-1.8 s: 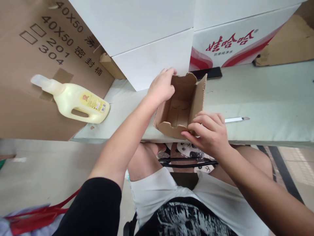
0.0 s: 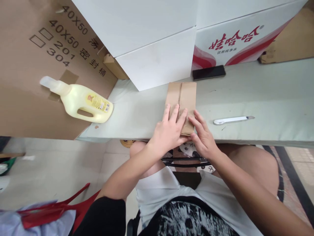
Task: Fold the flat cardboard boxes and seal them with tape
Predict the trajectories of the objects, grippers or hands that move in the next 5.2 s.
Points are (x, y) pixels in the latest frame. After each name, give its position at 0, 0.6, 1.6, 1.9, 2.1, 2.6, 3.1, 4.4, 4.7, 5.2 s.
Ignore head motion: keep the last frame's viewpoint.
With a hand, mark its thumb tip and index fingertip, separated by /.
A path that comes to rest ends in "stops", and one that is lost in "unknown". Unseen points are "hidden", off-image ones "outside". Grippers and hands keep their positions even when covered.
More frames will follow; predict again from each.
small brown cardboard box: (181, 107) (169, 107) (188, 106) (188, 106) (189, 106) (190, 107) (190, 107) (192, 108) (191, 107) (189, 107)
white utility knife: (233, 119) (233, 119) (233, 119) (233, 119) (233, 119) (233, 119) (233, 119) (216, 118) (216, 113) (217, 114)
left hand: (191, 138)/(187, 111) (162, 125)/(152, 109) (162, 130)/(163, 140) (174, 110)/(178, 113) (188, 110)/(194, 104) (190, 116)/(193, 102) (192, 117)/(193, 100) (198, 120)/(194, 101) (193, 117)/(190, 101) (182, 108)/(174, 94)
right hand: (190, 134)/(187, 117) (188, 132)/(185, 115) (189, 134)/(182, 127) (190, 134)/(182, 126) (190, 134)/(181, 125) (217, 126)/(211, 120) (225, 120)/(220, 112) (215, 122)/(211, 116) (211, 126)/(207, 118) (210, 123)/(206, 119)

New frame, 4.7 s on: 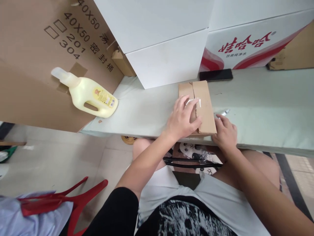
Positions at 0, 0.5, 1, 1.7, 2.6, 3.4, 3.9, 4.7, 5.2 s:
white utility knife: (222, 115) (223, 116) (225, 118) (224, 117) (237, 124) (220, 111) (223, 110) (218, 108) (216, 109)
left hand: (198, 117)/(196, 102) (188, 108)/(180, 94) (191, 103)/(185, 93) (192, 104)/(183, 94) (192, 104)/(182, 95) unknown
right hand: (214, 128)/(210, 120) (213, 125)/(209, 121) (214, 126)/(211, 120) (214, 126)/(211, 120) (224, 124)/(226, 120) (203, 95)/(201, 96) (207, 101)/(206, 97) (203, 103)/(204, 101) (203, 104)/(204, 103)

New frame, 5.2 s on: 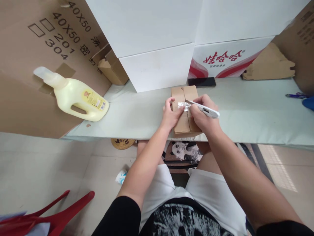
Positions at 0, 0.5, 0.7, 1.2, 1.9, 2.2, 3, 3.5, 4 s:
white utility knife: (204, 109) (203, 109) (204, 109) (204, 108) (207, 108) (207, 108) (210, 111) stops
right hand: (193, 106)/(194, 105) (193, 106)/(193, 106) (193, 106)/(194, 106) (193, 107)/(193, 106) (193, 106)/(194, 108) (193, 106)/(195, 108) (194, 108)/(197, 111) stops

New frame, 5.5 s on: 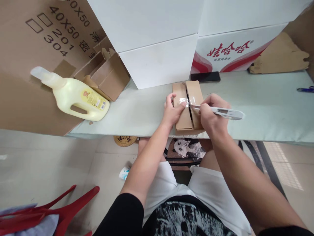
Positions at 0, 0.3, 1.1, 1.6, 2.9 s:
white utility knife: (221, 112) (254, 117) (226, 117) (230, 116) (230, 116)
left hand: (185, 103)/(176, 95) (184, 102)/(176, 95) (185, 102)/(176, 95) (186, 101)/(177, 95) (178, 108)/(169, 91)
right hand: (203, 107)/(205, 110) (228, 108)/(232, 101) (226, 120)/(224, 116) (187, 124)/(190, 101) (199, 117)/(201, 107)

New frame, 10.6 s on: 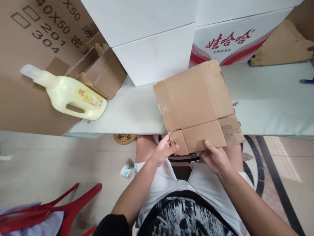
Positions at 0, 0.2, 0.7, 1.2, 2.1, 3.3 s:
small brown cardboard box: (196, 108) (201, 108) outside (300, 58) (270, 45) (270, 45)
left hand: (177, 142)/(176, 132) (186, 139)/(182, 128) (187, 142)/(185, 144) (180, 143)/(178, 147) (141, 119)/(140, 122) (96, 81)/(97, 76)
right hand: (204, 139)/(206, 130) (206, 139)/(206, 130) (292, 120)/(297, 124) unknown

